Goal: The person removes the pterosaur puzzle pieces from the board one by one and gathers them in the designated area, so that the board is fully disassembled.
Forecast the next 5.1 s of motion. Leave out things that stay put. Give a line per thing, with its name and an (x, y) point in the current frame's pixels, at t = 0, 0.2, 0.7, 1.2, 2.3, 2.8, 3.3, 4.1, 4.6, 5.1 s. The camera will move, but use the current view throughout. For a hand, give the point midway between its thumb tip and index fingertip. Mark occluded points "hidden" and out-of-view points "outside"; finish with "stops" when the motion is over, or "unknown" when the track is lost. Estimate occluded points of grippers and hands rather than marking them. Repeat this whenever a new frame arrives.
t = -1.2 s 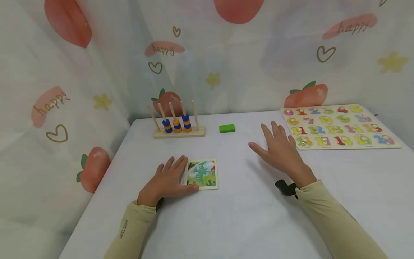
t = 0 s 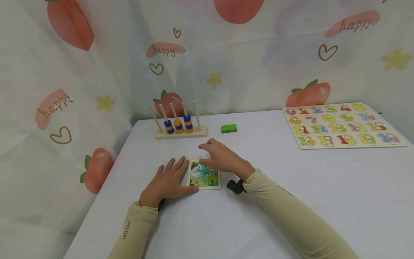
puzzle piece with brown branch: (195, 165) (195, 165) (195, 165) (195, 165) (194, 165) (195, 165) (195, 163) (196, 164) (198, 163) (214, 161)
right hand: (207, 155) (204, 159) (201, 167) (199, 168) (200, 169) (200, 168) (200, 166) (202, 161) (207, 158) (223, 155)

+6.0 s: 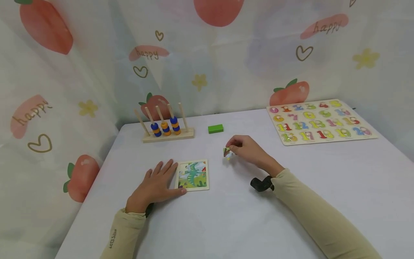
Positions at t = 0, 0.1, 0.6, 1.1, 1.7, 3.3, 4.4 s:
puzzle piece with brown branch: (227, 153) (230, 152) (247, 146) (268, 140) (292, 141) (305, 150) (305, 150)
right hand: (236, 148) (238, 147) (255, 140) (276, 135) (299, 136) (318, 141) (260, 143)

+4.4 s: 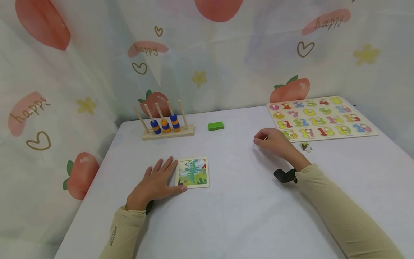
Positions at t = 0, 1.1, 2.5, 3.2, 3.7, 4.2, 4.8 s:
puzzle piece with teal pterosaur part: (192, 164) (192, 164) (192, 164) (192, 163) (193, 162) (192, 163) (203, 160)
right hand: (261, 141) (214, 154) (196, 166) (196, 167) (200, 160) (200, 159) (215, 155)

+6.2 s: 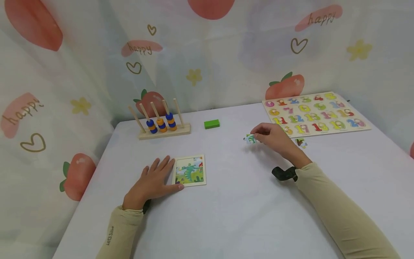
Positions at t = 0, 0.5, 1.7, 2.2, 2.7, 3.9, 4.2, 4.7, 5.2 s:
puzzle piece with teal pterosaur part: (250, 138) (271, 132) (312, 135) (314, 139) stops
right hand: (259, 135) (280, 127) (324, 129) (326, 134) (327, 135) (280, 128) (257, 135) (232, 148) (214, 158)

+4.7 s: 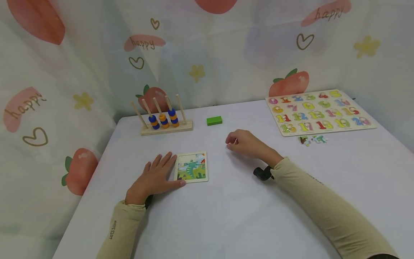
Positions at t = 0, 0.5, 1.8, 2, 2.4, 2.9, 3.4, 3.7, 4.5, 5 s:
pale blue puzzle piece with red patch: (201, 158) (201, 158) (201, 158) (201, 158) (199, 157) (198, 158) (201, 154) (209, 151) (238, 142) (256, 139)
right hand: (235, 145) (216, 155) (205, 163) (205, 163) (205, 162) (206, 155) (211, 150) (219, 148) (247, 138) (265, 136)

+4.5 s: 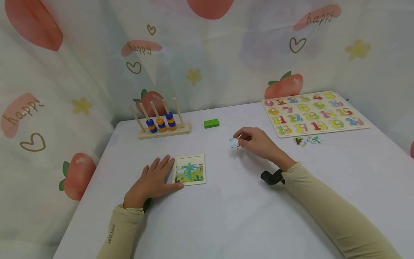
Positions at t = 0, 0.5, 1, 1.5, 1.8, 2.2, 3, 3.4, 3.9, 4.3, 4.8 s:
pale blue puzzle piece with red patch: (235, 143) (252, 140) (268, 138) (285, 133) (298, 132) (312, 131) (327, 136) (328, 137) (326, 138) (326, 138) hidden
right hand: (244, 140) (261, 137) (276, 134) (293, 130) (306, 128) (322, 127) (341, 132) (342, 135) (343, 133) (331, 127) (298, 123)

